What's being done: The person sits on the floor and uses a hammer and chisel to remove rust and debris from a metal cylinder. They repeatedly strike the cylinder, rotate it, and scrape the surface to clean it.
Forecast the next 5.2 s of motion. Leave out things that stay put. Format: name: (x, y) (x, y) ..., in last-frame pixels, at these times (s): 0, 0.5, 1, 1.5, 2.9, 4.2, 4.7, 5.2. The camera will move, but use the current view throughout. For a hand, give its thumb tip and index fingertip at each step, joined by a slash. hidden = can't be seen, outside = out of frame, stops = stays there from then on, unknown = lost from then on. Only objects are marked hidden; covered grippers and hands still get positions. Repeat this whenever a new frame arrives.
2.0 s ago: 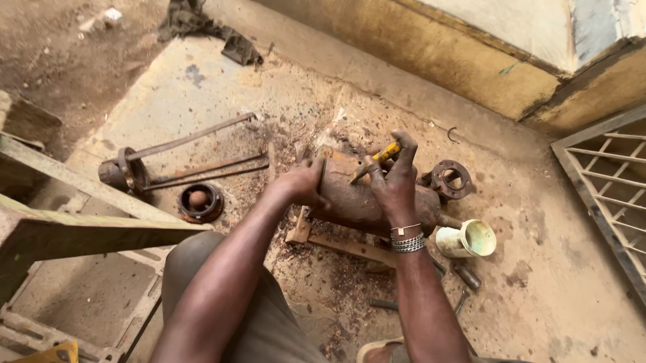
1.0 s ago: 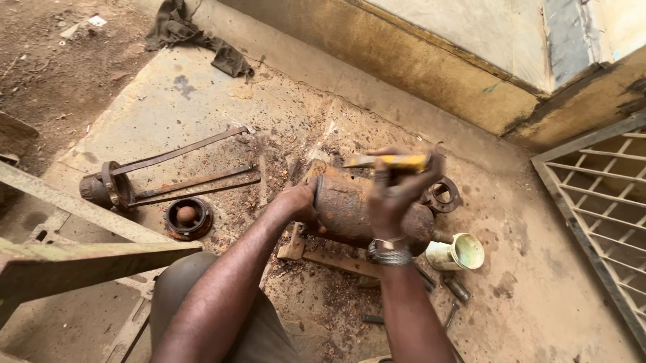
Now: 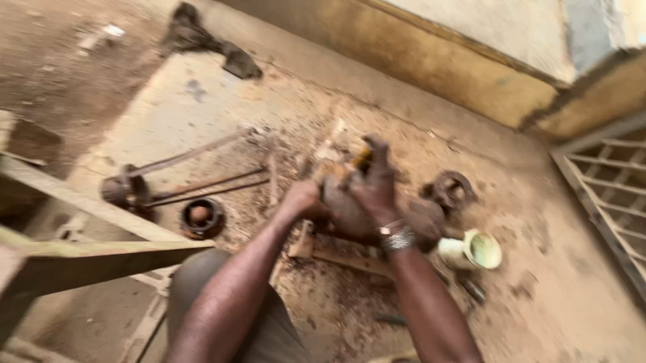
yellow-handled chisel tool: (358, 161) (386, 159) (391, 154) (370, 160) (400, 173) (398, 168) (384, 180) (400, 187)
right hand: (360, 161)/(373, 132) (374, 151)/(406, 134) (362, 154)/(382, 131) (360, 157)/(380, 134) (392, 166)/(409, 147) (387, 169)/(401, 152) (381, 179)/(397, 161) (382, 175)/(399, 162)

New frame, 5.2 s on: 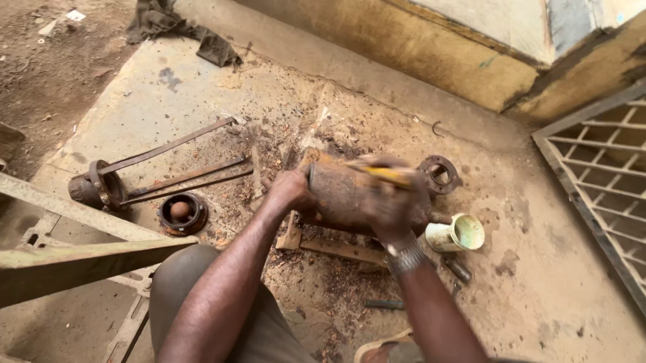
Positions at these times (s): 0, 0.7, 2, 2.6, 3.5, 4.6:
yellow-handled chisel tool: (384, 173) (372, 165) (409, 162) (405, 156) (433, 166) (389, 177)
right hand: (366, 163)/(383, 148) (361, 165)/(377, 145) (398, 156)/(403, 153) (393, 152)/(398, 152) (418, 157)/(418, 157) (362, 167)/(364, 166)

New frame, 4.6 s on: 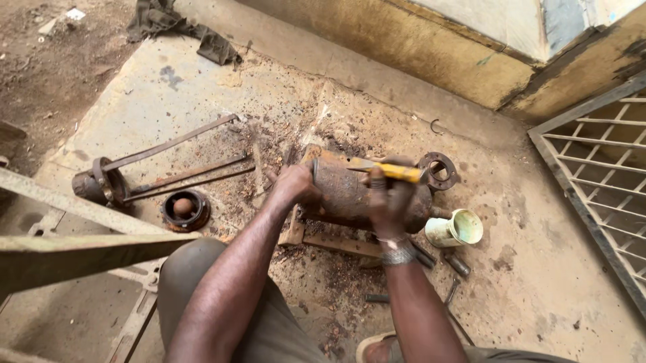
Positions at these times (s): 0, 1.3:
yellow-handled chisel tool: (390, 171) (466, 214)
left hand: (328, 209)/(310, 162) (280, 152)/(277, 152)
right hand: (363, 162)/(365, 161) (465, 202)/(461, 203)

